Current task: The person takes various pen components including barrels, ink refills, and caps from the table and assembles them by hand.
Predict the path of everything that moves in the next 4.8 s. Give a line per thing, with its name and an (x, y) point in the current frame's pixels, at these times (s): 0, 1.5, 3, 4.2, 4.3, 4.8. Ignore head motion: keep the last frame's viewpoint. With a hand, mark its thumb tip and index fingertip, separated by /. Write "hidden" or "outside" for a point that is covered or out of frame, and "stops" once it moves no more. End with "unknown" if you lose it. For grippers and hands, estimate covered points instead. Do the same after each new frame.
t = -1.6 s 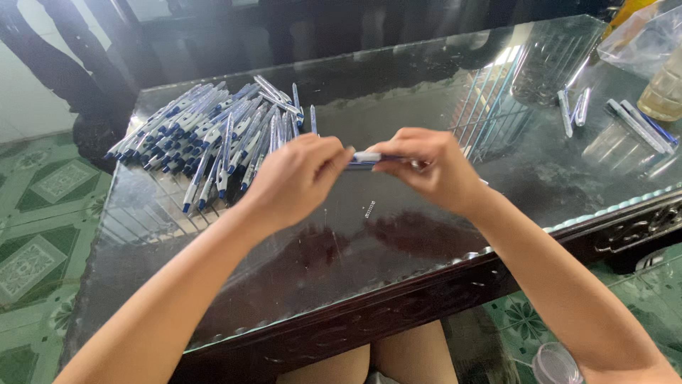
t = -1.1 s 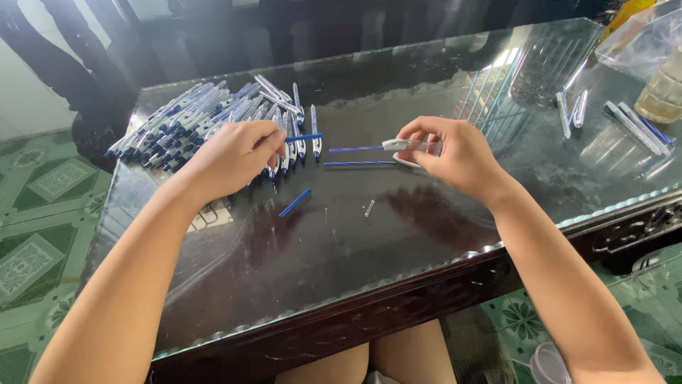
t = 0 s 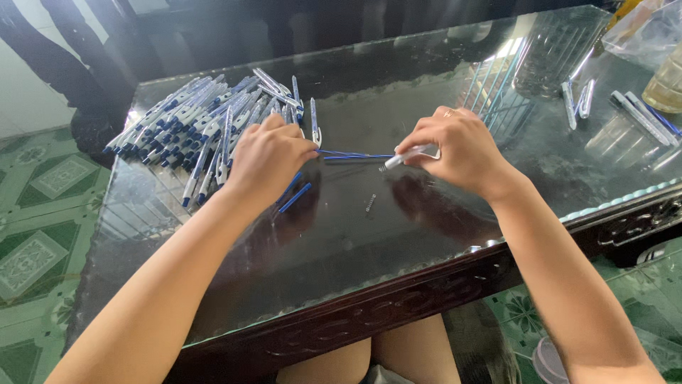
clear pen barrel with white clip: (410, 156) (457, 151) stops
clear pen barrel with white clip: (314, 122) (314, 122) (346, 138) (365, 130) (379, 113) (395, 118)
blue pen plunger: hidden hidden hidden (325, 141) (326, 132) (292, 187)
left hand: (313, 151)/(309, 154) (300, 157)/(306, 163) (330, 135)/(320, 146) (318, 135)/(307, 171) (307, 125)/(293, 162) (279, 199)/(256, 213)
right hand: (403, 160)/(401, 153) (406, 173)/(404, 174) (354, 138)/(351, 141) (364, 128)/(358, 130) (382, 111)/(375, 112) (395, 122)/(385, 114)

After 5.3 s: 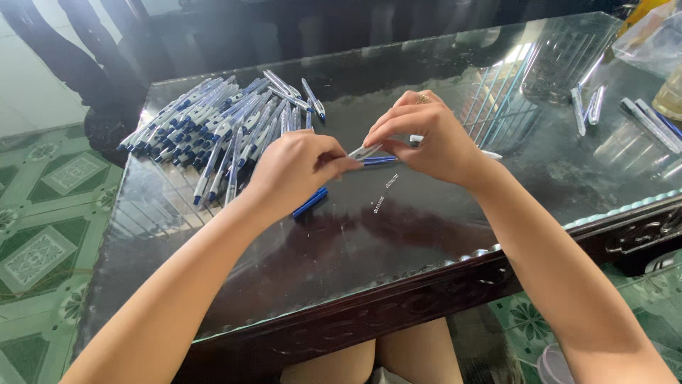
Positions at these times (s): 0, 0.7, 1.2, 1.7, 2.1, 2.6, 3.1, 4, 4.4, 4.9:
clear pen barrel with white clip: (375, 147) (429, 144) (444, 129) (446, 133) (473, 141) (473, 141) (473, 141) (473, 141) hidden hidden
clear pen barrel with white clip: hidden hidden hidden hidden hidden (369, 145) (371, 152) (393, 133) (388, 149) (406, 141)
left hand: (353, 162)/(343, 167) (314, 157)/(307, 155) (316, 150)/(309, 147) (289, 159)/(266, 157) (271, 129)/(247, 133) (361, 148)/(333, 151) (349, 152)/(335, 169) (344, 164)/(330, 159) (352, 171)/(348, 159) (340, 168)/(339, 167)
right hand: (375, 148)/(368, 149) (435, 151)/(416, 148) (455, 133)/(441, 127) (441, 137)/(442, 129) (432, 112)/(432, 103) (376, 138)/(391, 152) (367, 152)/(357, 148) (375, 149)/(364, 146) (384, 151)/(373, 146) (403, 148)/(396, 145)

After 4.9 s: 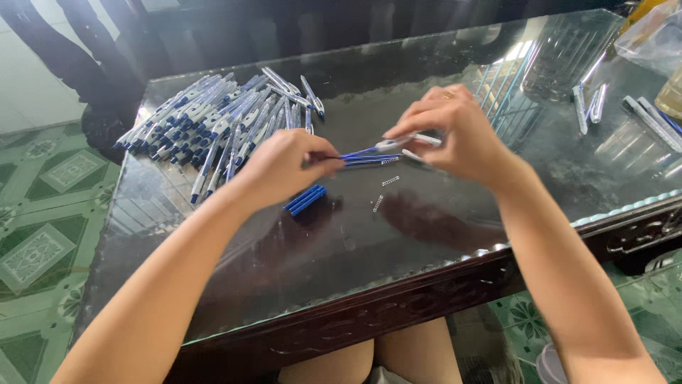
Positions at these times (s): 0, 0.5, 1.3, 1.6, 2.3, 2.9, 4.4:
clear pen barrel with white clip: (405, 139) (410, 157) (428, 126) (438, 154) hidden hidden hidden
clear pen barrel with white clip: hidden hidden hidden hidden (377, 112) (386, 131) (425, 147)
blue pen plunger: hidden hidden hidden hidden hidden (345, 135) (303, 180)
left hand: (338, 167)/(337, 165) (339, 158)/(338, 156) (289, 144)/(271, 126) (295, 149)/(276, 133) (331, 119)/(331, 129) (331, 131)/(316, 153) (317, 162)/(323, 158)
right hand: (402, 146)/(395, 143) (401, 166)/(390, 160) (433, 141)/(430, 118) (432, 142)/(429, 127) (381, 140)/(371, 94) (383, 143)/(375, 131) (424, 154)/(414, 150)

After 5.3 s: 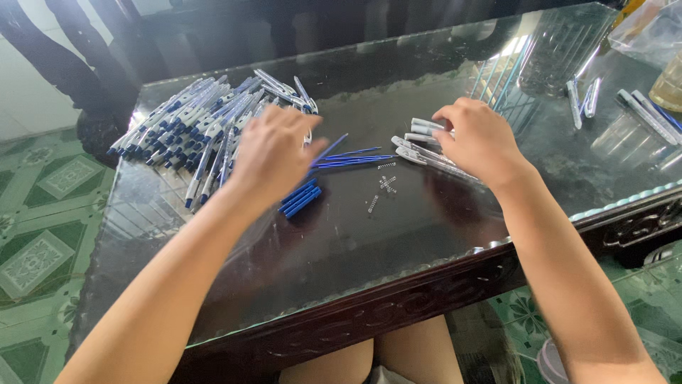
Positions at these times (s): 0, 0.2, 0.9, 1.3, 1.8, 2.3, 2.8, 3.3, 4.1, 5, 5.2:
clear pen barrel with white clip: hidden hidden hidden hidden hidden (323, 110) (379, 154) (410, 125) (439, 118) (426, 154) (442, 112)
blue pen plunger: hidden hidden hidden hidden hidden hidden (342, 152) (307, 146) (291, 169) (295, 184) (295, 184)
thin blue ink refill: (328, 150) (328, 150) (328, 150) (311, 156) (318, 151) (351, 149) stops
thin blue ink refill: hidden hidden hidden hidden hidden hidden hidden (351, 136) (444, 198) (444, 198) (475, 196)
left hand: (316, 145)/(313, 125) (285, 153)/(264, 142) (285, 146)/(271, 145) (283, 154)/(273, 149) (250, 136)/(243, 132) (308, 113)/(286, 115) (346, 159)/(320, 186) (280, 145)/(285, 173) (263, 162)/(275, 177) (404, 209)/(399, 197) (448, 214)/(450, 202)
right hand: (440, 133)/(435, 124) (434, 135)/(432, 124) (412, 132)/(408, 123) (332, 144)/(326, 141) (336, 146)/(337, 140) (317, 121)/(311, 109) (356, 163)/(348, 157) (391, 139)/(384, 129) (417, 117)/(388, 113) (423, 167)/(411, 164) (449, 117)/(431, 110)

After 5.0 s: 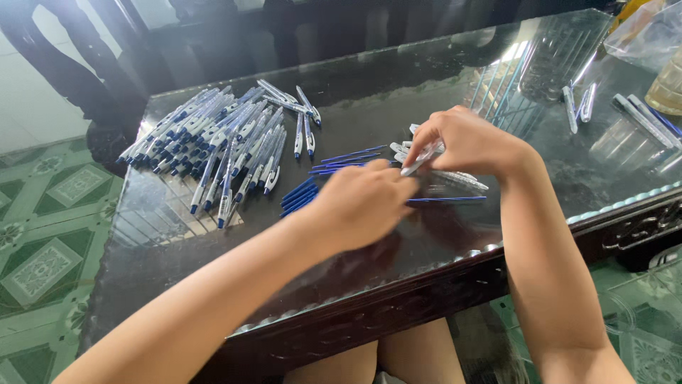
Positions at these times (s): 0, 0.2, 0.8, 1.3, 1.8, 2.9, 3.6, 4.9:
clear pen barrel with white clip: (423, 158) (438, 117) (448, 136) hidden hidden hidden hidden hidden
clear pen barrel with white clip: hidden hidden hidden hidden hidden (333, 97) (373, 126) (385, 157)
thin blue ink refill: (448, 198) (470, 198) (472, 199) (355, 75) (346, 134) (357, 139) stops
left hand: (402, 211)/(397, 200) (446, 216)/(447, 204) (442, 193)/(447, 191) (367, 106)/(363, 98) (306, 145)/(282, 130) (319, 104)/(300, 105) (349, 127)/(329, 140) (366, 171)/(354, 177)
right hand: (420, 171)/(408, 168) (445, 122)/(428, 115) (446, 127)/(438, 118) (370, 104)/(360, 90) (364, 134)/(365, 134) (328, 114)/(318, 51) (369, 138)/(367, 147) (381, 168)/(368, 165)

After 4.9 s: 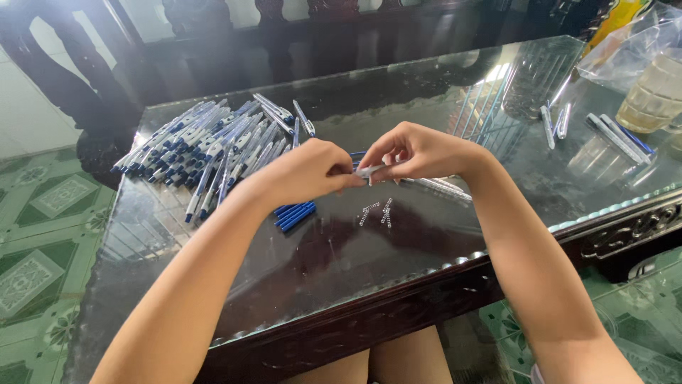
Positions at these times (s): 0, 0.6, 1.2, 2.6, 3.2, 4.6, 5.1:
clear pen barrel with white clip: (377, 170) (402, 176) (414, 143) hidden hidden hidden hidden
clear pen barrel with white clip: hidden hidden hidden (363, 129) (356, 145) (403, 156) (406, 157)
blue pen plunger: hidden hidden hidden hidden (319, 152) (281, 196) (281, 196)
thin blue ink refill: hidden (326, 154) (342, 161) stops
thin blue ink refill: hidden hidden hidden hidden hidden (332, 175) (340, 152)
left hand: (359, 183)/(347, 189) (289, 170)/(282, 174) (323, 146)/(323, 139) (347, 131)/(340, 133) (309, 150)/(308, 181) (298, 181)/(300, 185) (305, 160)/(296, 148)
right hand: (373, 180)/(361, 177) (400, 185)/(389, 183) (411, 147)/(407, 146) (355, 136)/(356, 132) (350, 154)/(340, 147) (394, 175)/(381, 166) (415, 163)/(403, 160)

